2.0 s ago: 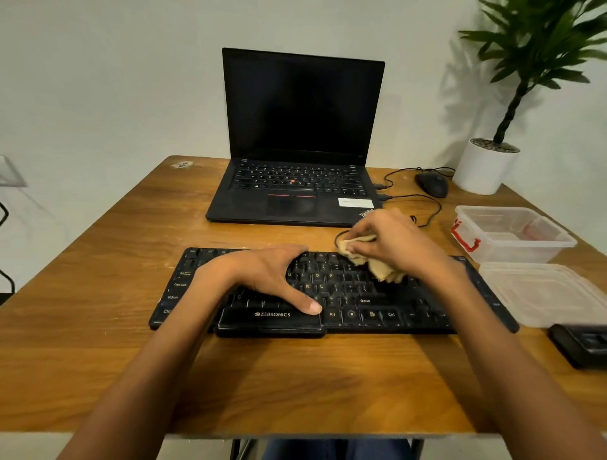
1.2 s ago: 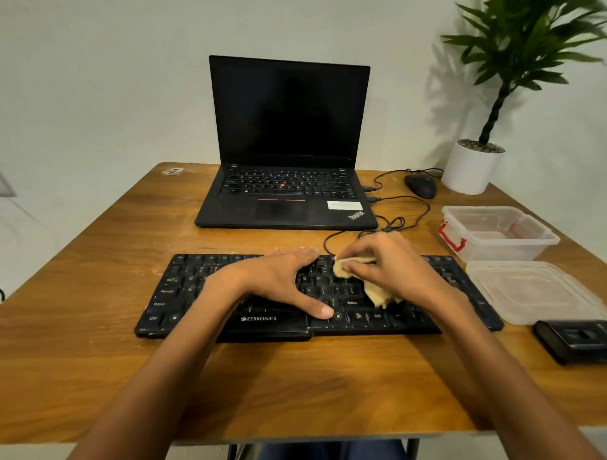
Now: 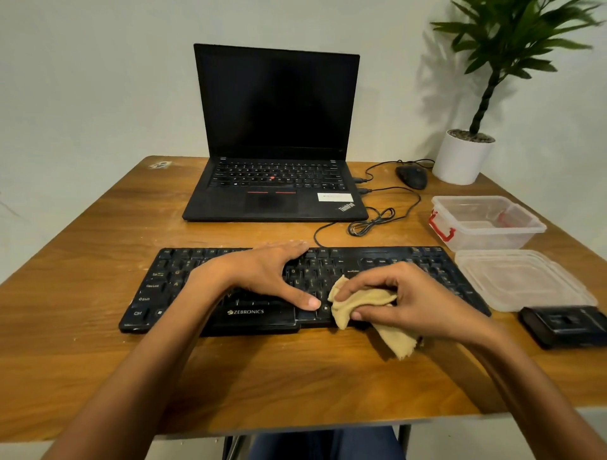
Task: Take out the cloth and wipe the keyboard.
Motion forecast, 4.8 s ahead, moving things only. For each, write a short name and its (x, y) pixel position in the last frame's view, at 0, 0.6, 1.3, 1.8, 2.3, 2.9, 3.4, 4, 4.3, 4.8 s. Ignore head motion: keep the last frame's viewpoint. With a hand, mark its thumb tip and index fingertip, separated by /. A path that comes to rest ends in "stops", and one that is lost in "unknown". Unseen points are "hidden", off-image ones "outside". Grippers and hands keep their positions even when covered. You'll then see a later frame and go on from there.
yellow cleaning cloth: (372, 311) (371, 309) (396, 299) (369, 296) (388, 284) (393, 258) (392, 259) (418, 259) (398, 274) (406, 286)
left hand: (317, 304)/(313, 241) (329, 307)/(328, 240) (332, 307)/(332, 241) (332, 308)/(333, 241) (330, 304)/(333, 241) (341, 298)/(339, 249) (339, 298)/(337, 240) (340, 298)/(338, 240) (359, 304)/(358, 241) (358, 304)/(359, 241)
right hand: (347, 316)/(333, 297) (344, 313)/(328, 291) (367, 298)/(349, 283) (346, 296)/(329, 280) (367, 288)/(348, 271) (369, 253)/(357, 241) (374, 257)/(363, 252) (397, 252)/(385, 243) (380, 278)/(363, 261) (384, 288)/(366, 268)

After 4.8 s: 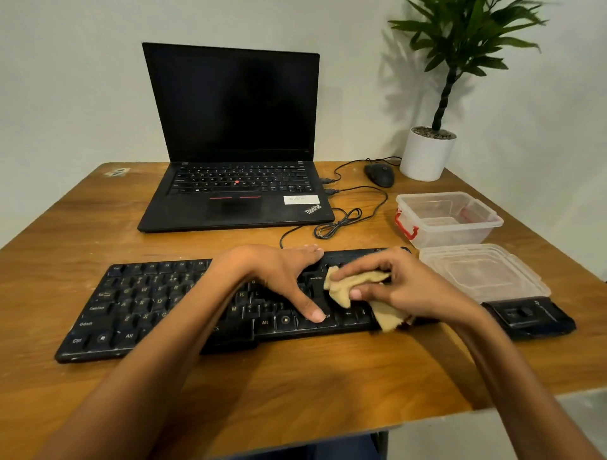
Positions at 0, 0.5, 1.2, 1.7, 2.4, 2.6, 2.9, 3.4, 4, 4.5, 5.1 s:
yellow cleaning cloth: (365, 290) (352, 305) (407, 310) (413, 302) (374, 275) (402, 270) (396, 271) (411, 295) (387, 257) (393, 264) (426, 283)
left hand: (321, 310)/(324, 244) (320, 312)/(323, 244) (317, 311)/(322, 245) (325, 309)/(327, 245) (342, 309)/(338, 244) (339, 309)/(337, 246) (368, 311)/(356, 241) (366, 313)/(356, 243) (367, 315)/(356, 242) (365, 313)/(356, 243) (372, 322)/(359, 245)
right hand: (344, 294)/(325, 275) (333, 312)/(315, 290) (387, 314)/(371, 299) (387, 304)/(373, 289) (353, 267)/(346, 253) (380, 262)/(374, 247) (378, 265)/(370, 250) (387, 298)/(373, 282) (369, 254)/(356, 233) (396, 255)/(370, 239) (408, 276)/(390, 248)

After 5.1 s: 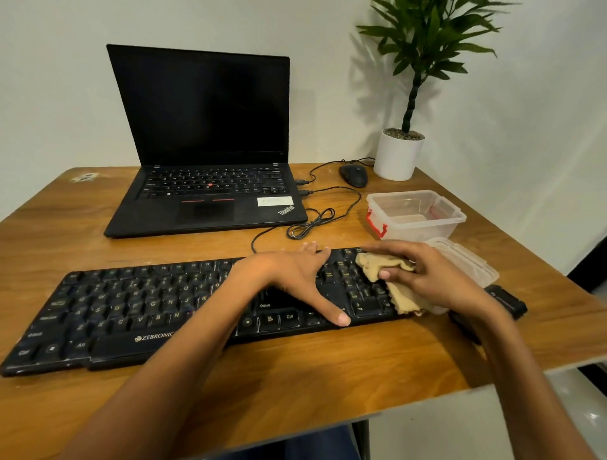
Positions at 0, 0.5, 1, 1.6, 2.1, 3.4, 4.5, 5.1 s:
yellow cleaning cloth: (391, 278) (380, 291) (406, 303) (384, 315) (430, 329) (352, 266) (339, 269) (301, 268)
left hand: (341, 318)/(330, 244) (348, 325)/(337, 245) (346, 327)/(336, 246) (344, 326)/(336, 246) (345, 325)/(336, 246) (325, 329)/(310, 246) (304, 330)/(292, 247) (307, 332)/(300, 245)
right hand: (375, 272)/(356, 246) (362, 286)/(346, 262) (386, 301)/(363, 278) (374, 313)/(348, 293) (408, 320)/(386, 290) (335, 246)/(330, 227) (322, 255)/(318, 237) (289, 268)/(285, 254)

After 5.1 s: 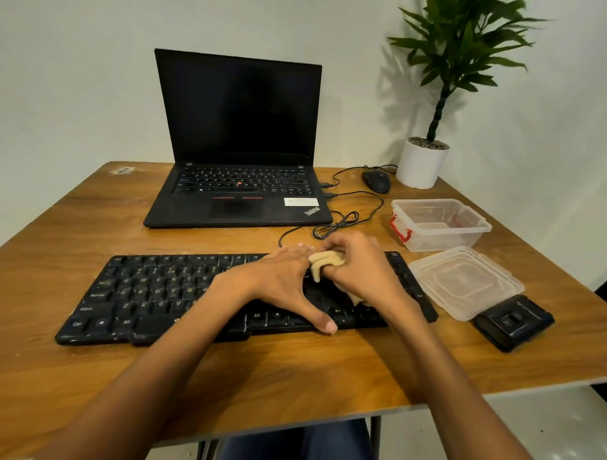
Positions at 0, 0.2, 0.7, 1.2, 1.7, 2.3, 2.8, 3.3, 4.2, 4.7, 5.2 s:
yellow cleaning cloth: (330, 266) (370, 266) (317, 246) (248, 247) (268, 259) (221, 321) (268, 324) (338, 323) (261, 299) (214, 301) (202, 312)
left hand: (336, 326)/(328, 244) (298, 324)/(293, 238) (266, 332)/(262, 254) (243, 333)/(244, 259) (217, 337)/(218, 260) (207, 350)/(220, 265) (203, 353)/(216, 270) (229, 349)/(255, 301) (205, 353)/(222, 305) (156, 357)/(176, 292) (119, 354)/(143, 286)
right hand: (318, 265)/(315, 252) (360, 248)/(354, 230) (309, 250)/(300, 236) (239, 255)/(227, 241) (265, 259)/(243, 248) (219, 326)/(190, 315) (272, 328)/(240, 313) (346, 330)/(310, 312) (270, 296)/(234, 289) (216, 305)/(186, 301) (206, 317)/(176, 306)

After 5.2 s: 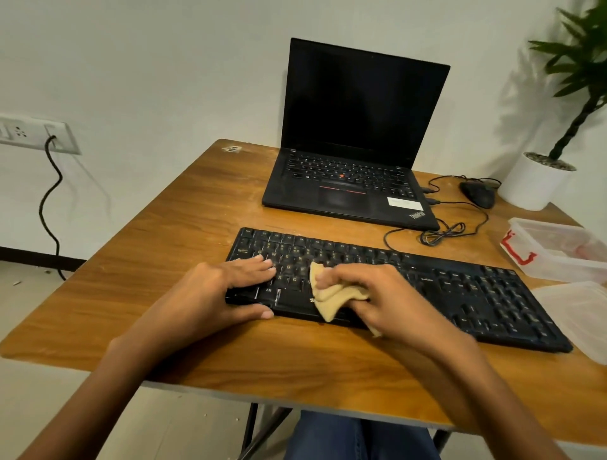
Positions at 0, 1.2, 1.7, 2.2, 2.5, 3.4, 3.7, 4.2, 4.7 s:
yellow cleaning cloth: (336, 295) (327, 315) (412, 312) (435, 271) (437, 254) (436, 240) (398, 266) (387, 269) (395, 261)
left hand: (277, 318)/(285, 261) (271, 317)/(280, 269) (288, 318)/(292, 270) (427, 264)/(427, 211) (449, 256)/(419, 238) (391, 183)/(388, 163) (359, 229)/(367, 222) (340, 221)/(345, 217) (352, 217)/(355, 216)
right hand: (337, 301)/(314, 285) (313, 324)/(297, 295) (389, 303)/(378, 278) (435, 212)/(428, 216) (449, 213)/(454, 213) (499, 215)/(492, 209) (445, 238)/(448, 234) (438, 243)/(433, 239) (452, 239)/(452, 236)

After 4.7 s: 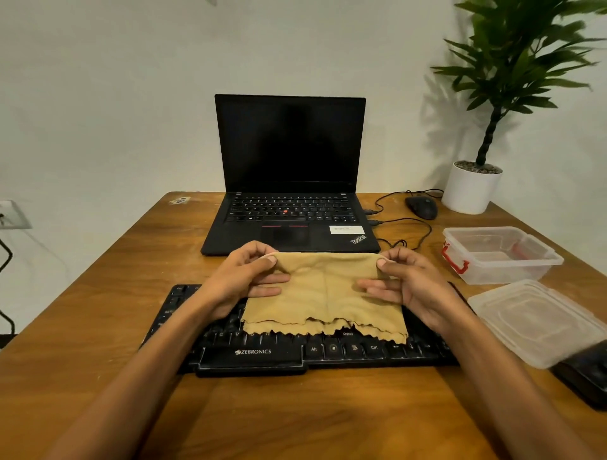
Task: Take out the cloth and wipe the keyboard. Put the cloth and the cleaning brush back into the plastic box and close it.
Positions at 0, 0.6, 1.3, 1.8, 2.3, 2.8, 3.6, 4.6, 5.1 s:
yellow cleaning cloth: (325, 294) (325, 307) (322, 311) (322, 311) (324, 311) (331, 301) (465, 245) (494, 249) (503, 251)
left hand: (277, 257)/(281, 256) (268, 299)/(269, 290) (258, 327)/(266, 316) (277, 279)/(284, 267) (283, 293)/(280, 289) (283, 294)/(278, 294) (422, 232)/(413, 231) (464, 234)/(466, 223) (470, 238)/(472, 226)
right hand: (376, 264)/(375, 261) (396, 305)/(390, 295) (387, 337)/(381, 324) (372, 287)/(370, 281) (368, 308)/(377, 298) (382, 284)/(383, 279) (518, 225)/(515, 222) (516, 229)/(521, 219) (531, 224)/(534, 214)

